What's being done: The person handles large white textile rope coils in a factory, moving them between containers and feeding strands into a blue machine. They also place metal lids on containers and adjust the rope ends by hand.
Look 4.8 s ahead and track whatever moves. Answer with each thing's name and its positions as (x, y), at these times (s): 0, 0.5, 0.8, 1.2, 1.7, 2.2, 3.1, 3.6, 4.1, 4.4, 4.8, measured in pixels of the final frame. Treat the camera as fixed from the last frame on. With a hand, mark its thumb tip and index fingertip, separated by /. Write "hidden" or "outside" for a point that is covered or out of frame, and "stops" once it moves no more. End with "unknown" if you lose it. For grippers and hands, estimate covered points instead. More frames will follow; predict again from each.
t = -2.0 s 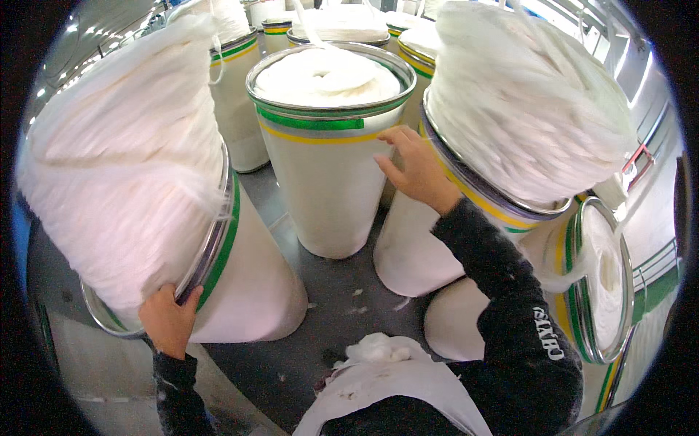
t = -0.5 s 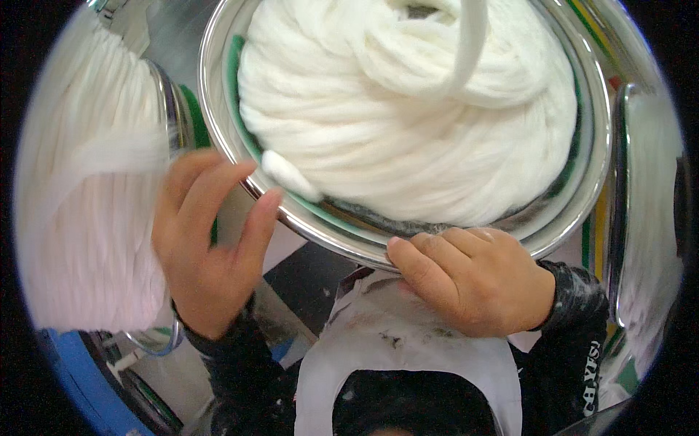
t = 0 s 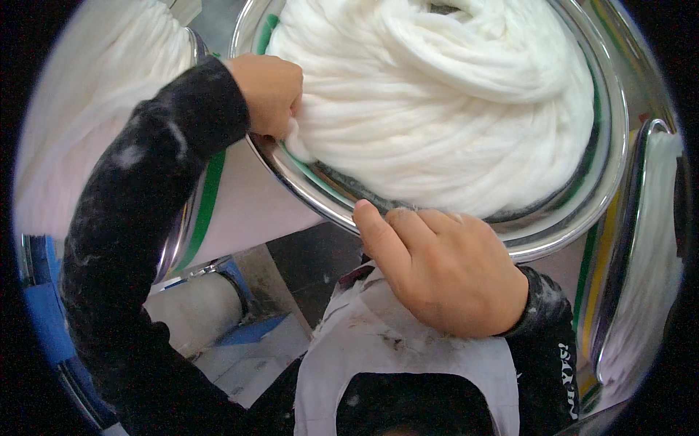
nearly empty white can with green and yellow stripes: (426, 147) (423, 142) (420, 153) (380, 158) stops
small white textile rope coil: (431, 98) (403, 107) (399, 130) (366, 88) (331, 94) (387, 50) (366, 66) (346, 63) (391, 131) (382, 93) (350, 73)
left hand: (282, 138)/(266, 124) (234, 88)/(249, 92) (237, 71)/(250, 85) (226, 67)/(235, 80) (277, 175)/(277, 156) (307, 90)/(318, 79) (281, 101)/(282, 96) (296, 141)/(276, 140) (320, 142)/(319, 125) (353, 62)/(352, 46) (336, 25)/(335, 9)
right hand: (389, 256)/(376, 212) (374, 256)/(368, 215) (331, 268)/(366, 222) (305, 119)/(347, 74) (319, 98)/(344, 58) (350, 136)/(371, 79) (361, 173)/(370, 106) (386, 164)/(390, 99) (375, 285)/(355, 255) (339, 216)/(310, 183) (366, 234)/(351, 207)

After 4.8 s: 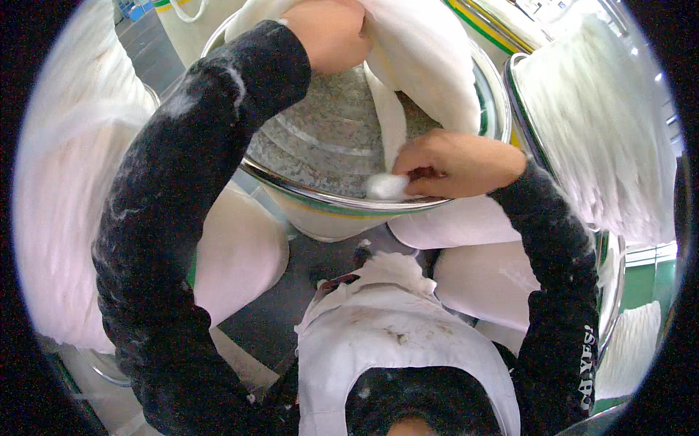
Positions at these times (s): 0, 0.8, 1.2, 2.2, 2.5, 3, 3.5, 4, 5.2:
nearly empty white can with green and yellow stripes: (349, 153) (349, 153) (349, 153) (356, 148) (368, 168) (374, 170) (376, 185) (362, 201) (354, 213)
small white textile rope coil: (404, 49) (397, 22) (390, 21) (413, 86) (419, 128) (434, 136) (404, 108) (369, 137) (395, 128)
left hand: (351, 33)/(337, 26) (337, 42)/(344, 20) (334, 51)/(341, 28) (451, 212)/(413, 214) (522, 263)/(488, 258) (553, 218)/(504, 213) (413, 338)/(369, 297) (404, 361)/(376, 340) (291, 313)/(266, 291)
right hand: (423, 184)/(393, 178) (398, 73)/(396, 44) (404, 92)/(380, 75) (484, 160)/(478, 144) (525, 165)/(519, 139) (471, 280)/(446, 273) (425, 199)/(435, 131) (478, 218)/(487, 164) (300, 171)/(298, 114)

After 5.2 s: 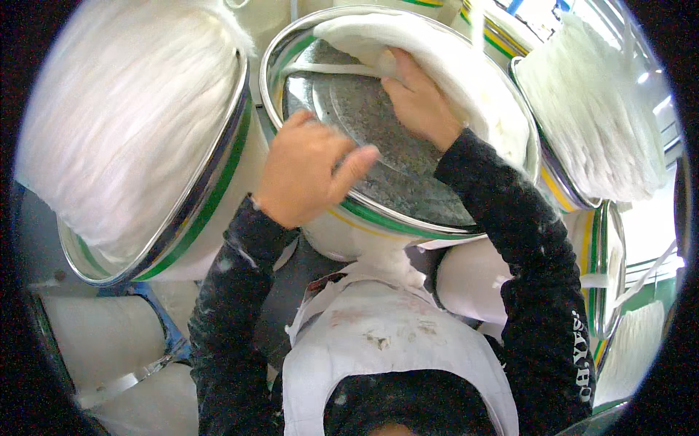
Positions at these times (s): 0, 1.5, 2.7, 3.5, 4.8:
nearly empty white can with green and yellow stripes: (388, 169) (387, 192) stops
small white textile rope coil: (442, 71) (428, 86) (386, 77) (401, 90) (401, 90)
loose white rope strand: outside outside outside hidden (275, 225)
left hand: (387, 156)/(353, 154) (466, 67)/(419, 81) (249, 270)/(206, 228) (152, 106)/(173, 64) (365, 256)/(362, 253)
right hand: (381, 81)/(382, 45) (468, 206)/(414, 204) (542, 96)/(489, 27) (378, 328)/(366, 287) (403, 272)/(394, 268)

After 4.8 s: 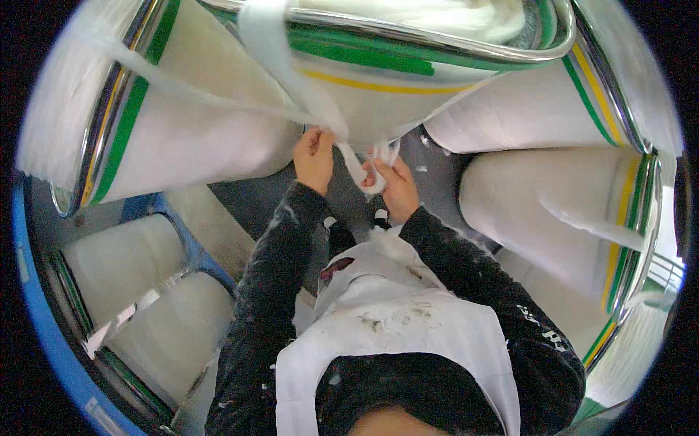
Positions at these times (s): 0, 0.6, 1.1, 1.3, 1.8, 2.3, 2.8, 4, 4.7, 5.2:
green and yellow striped can full of white rope: hidden (576, 355) (576, 355) (576, 355) (576, 355) (576, 355) (576, 355) (576, 355) (603, 355) (599, 354)
loose white rope strand: (202, 96) (207, 124) (217, 145) (212, 146) (164, 151) (68, 143) (57, 170) hidden hidden hidden
left hand: (331, 135)/(330, 132) (346, 191)/(357, 187) (343, 209)/(352, 198) (345, 219)/(351, 209) (347, 234)/(357, 231) (307, 276)/(322, 231) (298, 263)/(328, 228) (483, 360)/(478, 335) (610, 359)/(612, 354) (576, 395)/(572, 392)
right hand: (380, 159)/(372, 154) (360, 192)/(357, 189) (370, 218)/(377, 199) (351, 232)/(357, 208) (360, 242)/(366, 234) (331, 236)/(316, 215) (328, 264)/(306, 250) (537, 335)/(533, 312) (557, 372)/(554, 365) (566, 382)/(566, 377)

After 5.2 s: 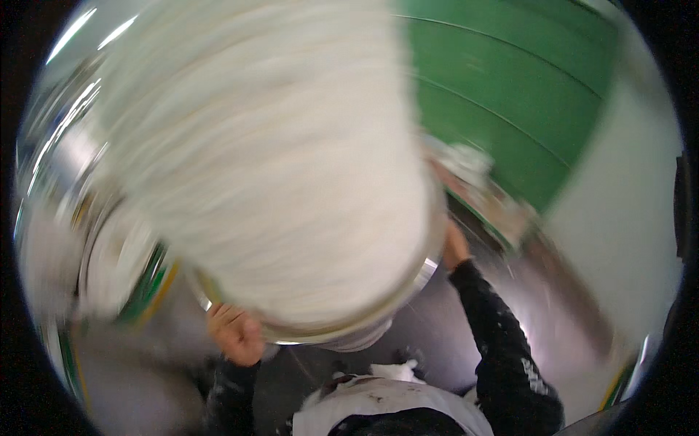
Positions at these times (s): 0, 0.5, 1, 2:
green and yellow striped can full of white rope: (300, 196) (382, 282) outside outside
left hand: (262, 319)/(258, 332) (513, 421)/(496, 432) unknown
right hand: (440, 233)/(435, 234) (488, 235)/(484, 231) (478, 382)/(459, 380) outside

